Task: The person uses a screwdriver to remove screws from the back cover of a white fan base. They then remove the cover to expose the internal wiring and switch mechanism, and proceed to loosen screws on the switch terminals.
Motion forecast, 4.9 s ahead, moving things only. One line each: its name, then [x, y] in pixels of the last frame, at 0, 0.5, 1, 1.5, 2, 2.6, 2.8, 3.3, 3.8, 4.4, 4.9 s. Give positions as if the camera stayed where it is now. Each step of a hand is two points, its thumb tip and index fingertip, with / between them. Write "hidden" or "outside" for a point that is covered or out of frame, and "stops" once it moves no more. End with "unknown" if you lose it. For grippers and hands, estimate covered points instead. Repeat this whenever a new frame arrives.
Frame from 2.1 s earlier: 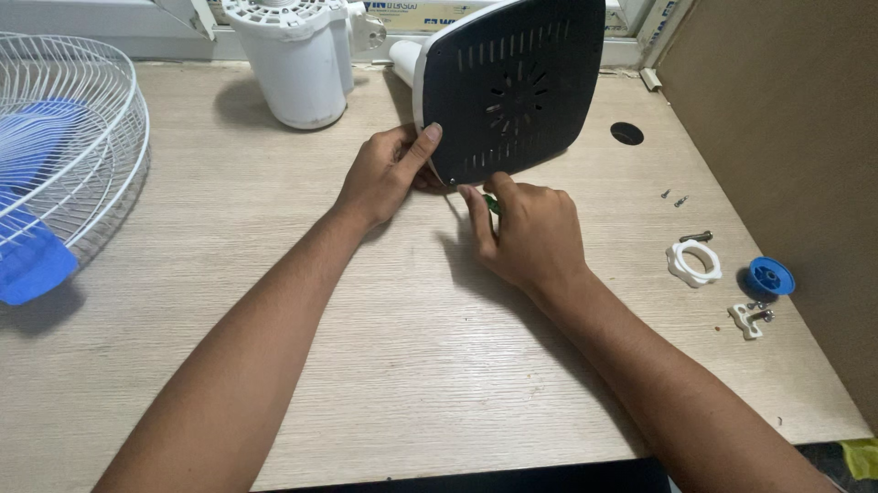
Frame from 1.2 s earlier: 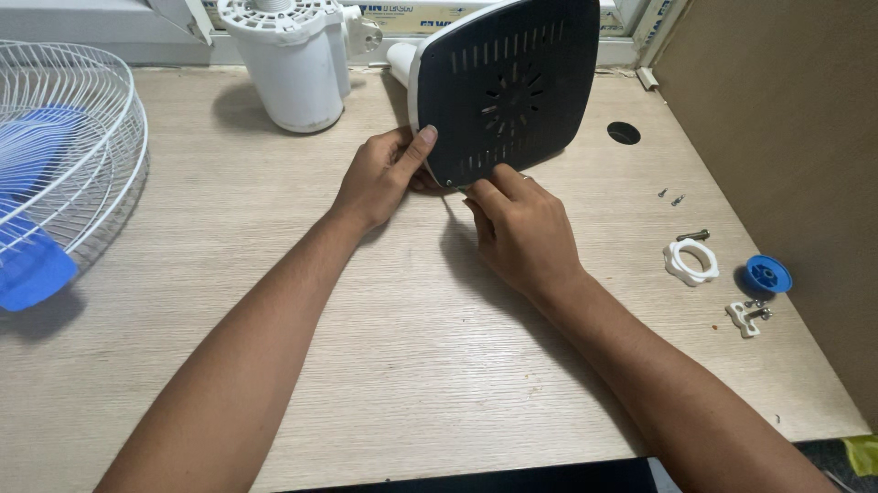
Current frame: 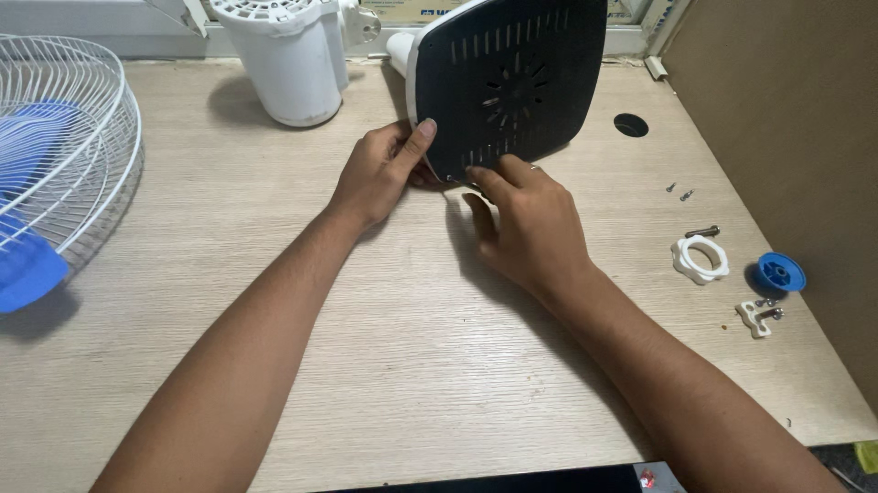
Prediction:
green screwdriver: [476, 190] [476, 192] [487, 191] [498, 190] [499, 191] [499, 192] [497, 193] [487, 191] [491, 192] [476, 189] [480, 190]
right hand: [476, 199]/[472, 173] [479, 197]/[461, 161] [466, 196]/[462, 157] [479, 185]/[479, 180] [478, 184]/[479, 179] [478, 188]/[480, 183] [476, 194]/[477, 184] [491, 195]/[467, 183] [482, 199]/[473, 177] [478, 199]/[464, 184] [479, 199]/[473, 169]

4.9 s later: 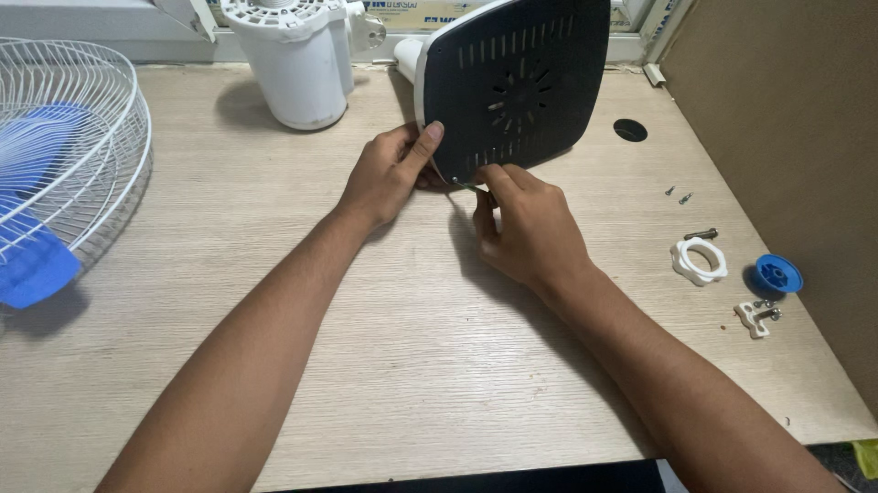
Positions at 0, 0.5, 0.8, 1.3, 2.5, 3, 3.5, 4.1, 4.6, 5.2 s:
green screwdriver: [484, 193] [488, 198] [499, 198] [505, 192] [527, 145] [548, 143] [509, 176] [503, 178] [500, 181] [498, 185]
left hand: [436, 126]/[444, 153] [437, 126]/[444, 152] [438, 126]/[444, 153] [437, 127]/[444, 152] [486, 166]/[468, 161] [438, 119]/[428, 129] [456, 152]/[443, 165] [448, 167]/[442, 163] stops
right hand: [483, 201]/[477, 172] [483, 196]/[468, 160] [482, 199]/[477, 151] [479, 195]/[480, 148] [543, 140]/[528, 149] [566, 128]/[553, 150] [497, 177]/[502, 171] [490, 183]/[495, 170] [492, 186]/[494, 173] [490, 193]/[489, 180]

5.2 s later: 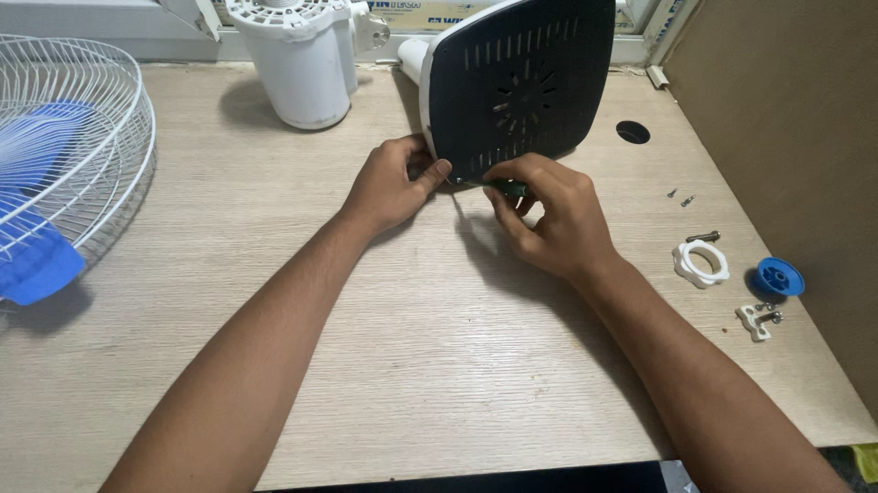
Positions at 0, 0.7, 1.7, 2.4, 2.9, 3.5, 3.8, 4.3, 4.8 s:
green screwdriver: [499, 185] [501, 183] [500, 200] [492, 197] [483, 199] [510, 192] [561, 145] [502, 189] [498, 191]
right hand: [492, 193]/[491, 180] [481, 178]/[508, 179] [493, 206]/[483, 190] [488, 206]/[479, 193] [470, 216]/[469, 186] [500, 194]/[483, 195] [531, 147]/[535, 176] [471, 190]/[487, 184] [475, 193]/[477, 180]

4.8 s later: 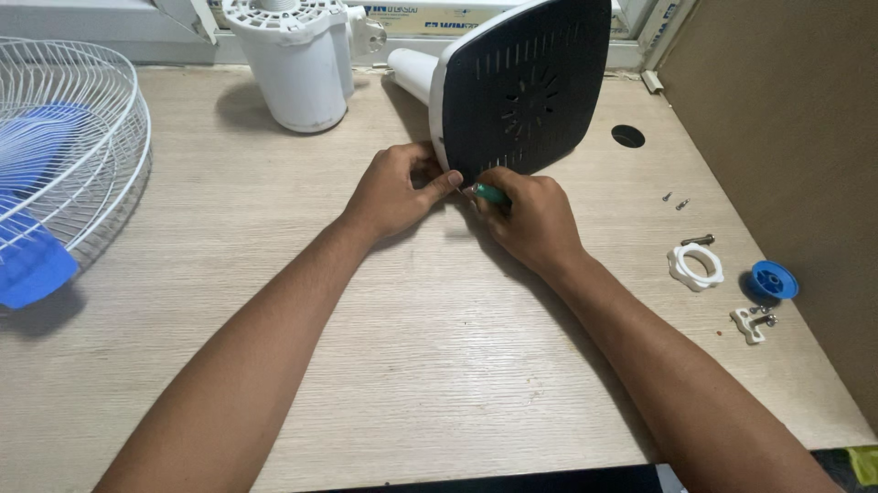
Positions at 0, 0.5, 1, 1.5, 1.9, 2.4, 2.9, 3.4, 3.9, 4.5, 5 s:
green screwdriver: [497, 196] [501, 196] [497, 198] [501, 200] [496, 205] [486, 212] [489, 207] [479, 218] [538, 186] [711, 147] [697, 167]
right hand: [474, 198]/[476, 185] [473, 198]/[479, 187] [480, 200]/[480, 189] [483, 198]/[483, 186] [476, 202]/[476, 187] [473, 213]/[469, 192] [477, 202]/[481, 187] [477, 206]/[471, 187] [521, 155]/[524, 148] [696, 173]/[696, 156] [691, 191]/[692, 181]

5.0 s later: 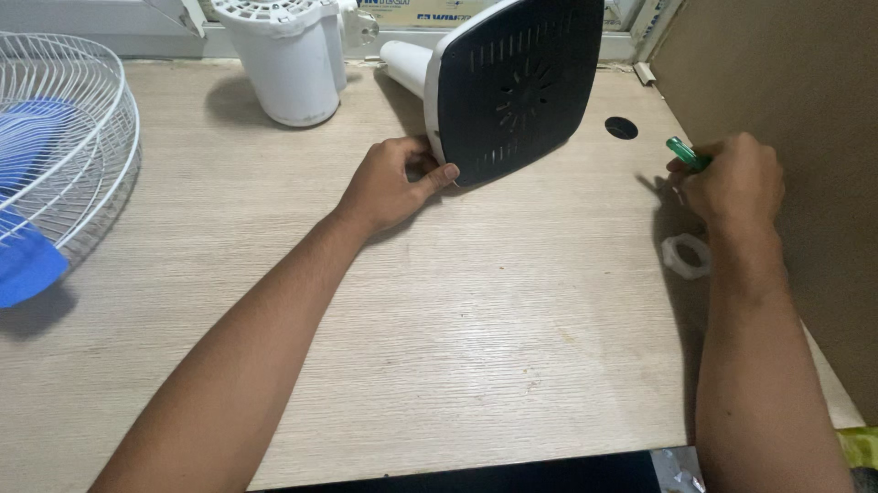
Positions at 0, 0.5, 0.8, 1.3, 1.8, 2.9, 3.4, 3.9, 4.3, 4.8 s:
white fan base with black cover: [517, 88] [516, 87] [516, 88] [516, 86] [513, 81] [471, 92] [468, 102] [469, 101] [474, 105] [474, 105]
green screwdriver: [689, 156] [675, 160] [691, 148] [635, 128] [660, 137] [633, 147] [607, 159] [598, 158] stops
left hand: [461, 177]/[445, 172] [458, 178]/[445, 173] [457, 177]/[444, 173] [459, 174]/[445, 171] [442, 137]/[435, 149] [417, 120]/[351, 61] [422, 122]/[396, 90] [454, 155]/[444, 137] [447, 159]/[444, 150] [448, 159]/[446, 147]
right hand: [682, 180]/[683, 170] [669, 189]/[671, 177] [680, 175]/[682, 157] [610, 120]/[622, 136] [627, 98]/[619, 100] [606, 111]/[601, 115] [569, 138]/[567, 125] [540, 155]/[563, 136] [538, 151]/[558, 149] [538, 154]/[558, 150]

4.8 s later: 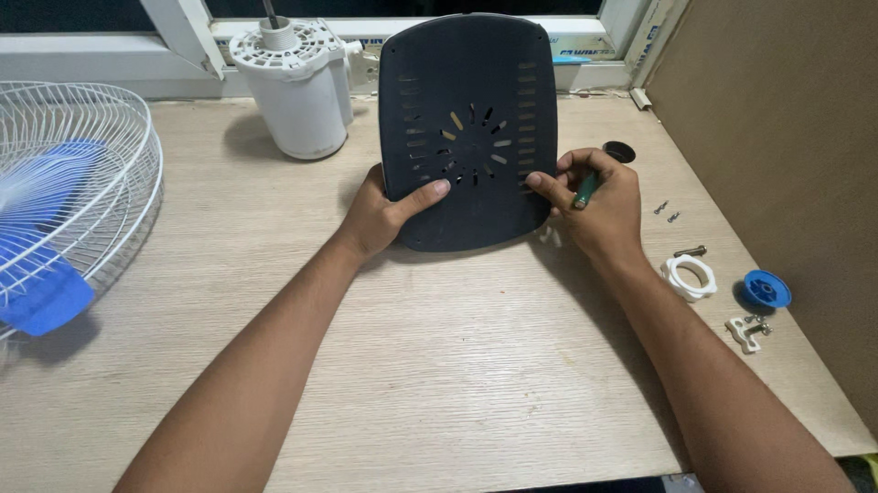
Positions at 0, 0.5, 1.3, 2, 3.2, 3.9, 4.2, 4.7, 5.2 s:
white fan base with black cover: [469, 137] [469, 132] [466, 134] [478, 149] [480, 163] [475, 136] [483, 125] [475, 108] [463, 102]
green screwdriver: [589, 186] [580, 185] [579, 186] [589, 173] [602, 144] outside outside outside outside
left hand: [445, 188]/[444, 177] [444, 185]/[442, 174] [445, 186]/[440, 176] [372, 139]/[432, 137] [384, 163]/[426, 164] [384, 146]/[442, 154] [396, 140]/[454, 155] [387, 123]/[439, 143] [364, 106]/[428, 125]
right hand: [533, 181]/[552, 176] [512, 191]/[553, 182] [521, 188]/[549, 185] [520, 174]/[566, 148] [508, 166]/[578, 94] [420, 13]/outside outside outside outside

